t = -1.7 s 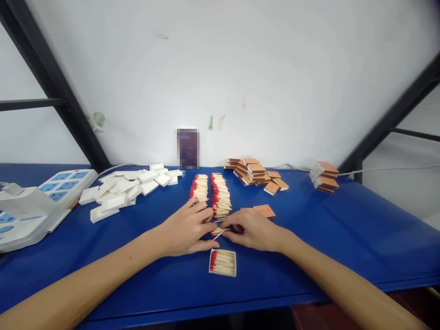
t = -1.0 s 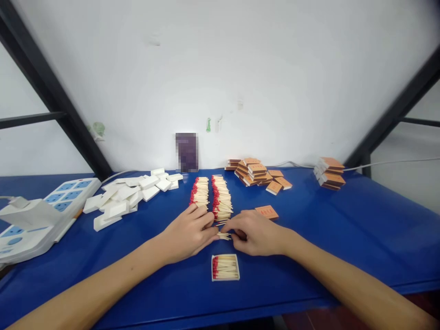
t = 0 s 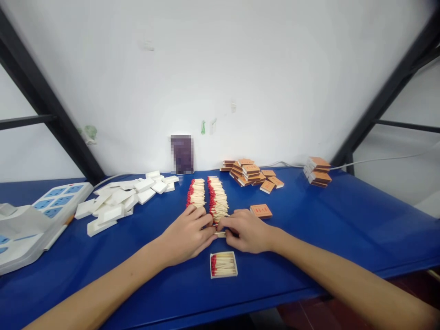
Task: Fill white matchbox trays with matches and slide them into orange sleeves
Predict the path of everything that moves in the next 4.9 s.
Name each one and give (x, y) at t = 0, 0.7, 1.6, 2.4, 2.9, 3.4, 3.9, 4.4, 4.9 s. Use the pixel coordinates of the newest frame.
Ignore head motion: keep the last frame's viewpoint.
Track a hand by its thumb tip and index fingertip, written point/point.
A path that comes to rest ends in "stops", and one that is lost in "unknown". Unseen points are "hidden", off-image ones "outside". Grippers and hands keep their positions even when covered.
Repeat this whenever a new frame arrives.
small bunch of red-tipped matches: (221, 234) (217, 237) (215, 235) (216, 235) (216, 234) (215, 234) (215, 232) (219, 239) (222, 265)
left hand: (216, 234)/(214, 232) (212, 237)/(212, 236) (215, 235)/(213, 238) (214, 235)/(211, 236) (213, 233)/(207, 235) (213, 232)/(206, 235) (211, 234)/(204, 236) (214, 239)/(207, 242) (219, 270)/(213, 265)
right hand: (228, 234)/(220, 235) (228, 239)/(218, 239) (220, 239)/(223, 241) (222, 238)/(227, 241) (223, 237)/(226, 240) (222, 238)/(224, 239) (223, 236)/(228, 239) (226, 243)/(230, 245) (231, 272)/(235, 270)

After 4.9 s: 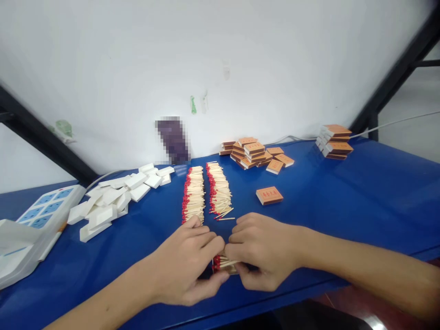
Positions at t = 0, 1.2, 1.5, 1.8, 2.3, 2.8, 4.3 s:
white matchbox tray with matches: (228, 263) (224, 256) (224, 256) (225, 255) (226, 255) (226, 255) (226, 251)
small bunch of red-tipped matches: (228, 262) (223, 255) (224, 253) (224, 253) hidden hidden hidden
left hand: (224, 269)/(218, 264) (212, 253)/(216, 249) (218, 270)/(216, 251) (218, 267)/(218, 250) (219, 262)/(222, 255) (220, 261)/(221, 255) (220, 260)/(224, 249)
right hand: (239, 269)/(244, 267) (240, 257)/(243, 255) (243, 255)/(241, 254) (246, 258)/(242, 256) (243, 260)/(243, 256) (239, 256)/(239, 254) (232, 252)/(233, 245)

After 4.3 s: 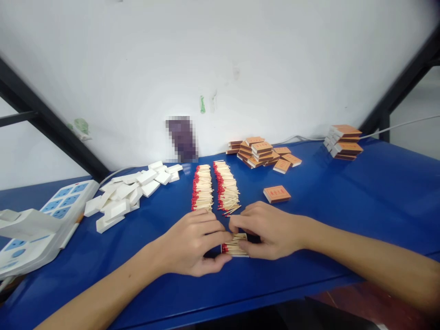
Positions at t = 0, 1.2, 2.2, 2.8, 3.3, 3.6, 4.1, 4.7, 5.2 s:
left hand: (230, 252)/(233, 243) (231, 252)/(231, 241) (219, 220)/(224, 216) (222, 225)/(228, 222) (218, 223)/(226, 219) (220, 225)/(228, 218) (219, 226)/(229, 214) stops
right hand: (241, 247)/(241, 240) (236, 237)/(240, 238) (244, 213)/(239, 214) (243, 215)/(241, 218) (242, 215)/(242, 219) (241, 215)/(240, 218) (238, 215)/(231, 213) (236, 214)/(230, 212) (239, 208)/(238, 209)

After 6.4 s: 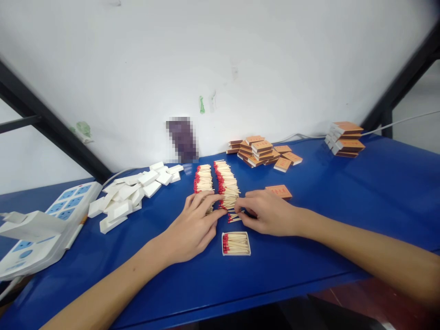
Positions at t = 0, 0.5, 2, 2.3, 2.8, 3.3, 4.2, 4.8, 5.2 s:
left hand: (214, 222)/(228, 213) (216, 222)/(228, 215) (218, 224)/(230, 217) (218, 224)/(230, 216) (218, 224)/(230, 214) (226, 223)/(228, 217) (224, 218)/(225, 219) stops

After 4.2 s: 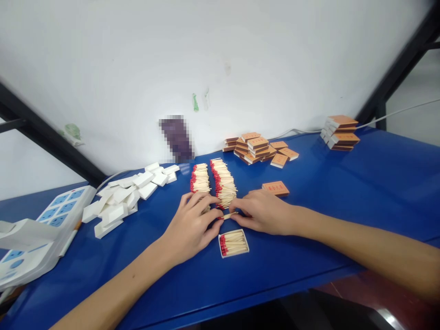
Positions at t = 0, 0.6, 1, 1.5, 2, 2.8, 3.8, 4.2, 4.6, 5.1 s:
white matchbox tray with matches: (234, 243) (234, 243) (234, 243) (234, 243) (234, 243) (234, 243) (234, 241) (233, 239) (234, 238) (235, 233)
small bunch of red-tipped matches: (229, 215) (229, 216) (228, 218) (228, 217) (228, 217) (227, 217) (235, 235) (233, 233) stops
left hand: (221, 217)/(222, 218) (222, 219)/(222, 218) (223, 219)/(219, 219) (223, 219)/(219, 222) (222, 219)/(218, 222) (222, 219)/(217, 220) (231, 247)/(230, 237) (230, 250)/(232, 236) (226, 244)/(233, 232) (225, 240)/(232, 229)
right hand: (233, 216)/(233, 215) (235, 218)/(236, 218) (235, 217)/(236, 218) (234, 218)/(235, 219) (233, 217)/(236, 219) (231, 218)/(235, 217) (245, 239)/(245, 236) (245, 236)/(245, 237) (244, 237)/(246, 236) (240, 256)/(247, 235)

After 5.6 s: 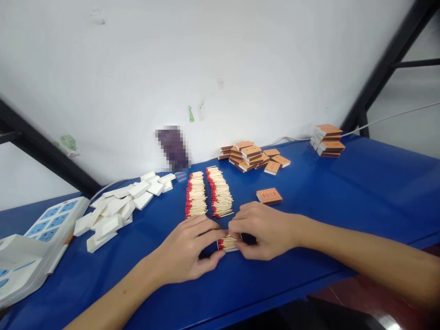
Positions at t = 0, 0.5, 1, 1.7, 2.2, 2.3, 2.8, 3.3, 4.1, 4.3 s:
left hand: (222, 249)/(228, 240) (222, 249)/(229, 235) (221, 248)/(229, 236) (223, 243)/(229, 240) (223, 249)/(226, 238) (225, 257)/(225, 241) (224, 254)/(228, 237) stops
right hand: (241, 247)/(243, 245) (243, 245)/(247, 243) (242, 241)/(244, 241) (241, 241)/(242, 240) (244, 238)/(242, 240) (244, 236)/(241, 240) (245, 236)/(241, 239) (241, 236)/(237, 238) (236, 235)/(231, 236) (236, 234)/(232, 236)

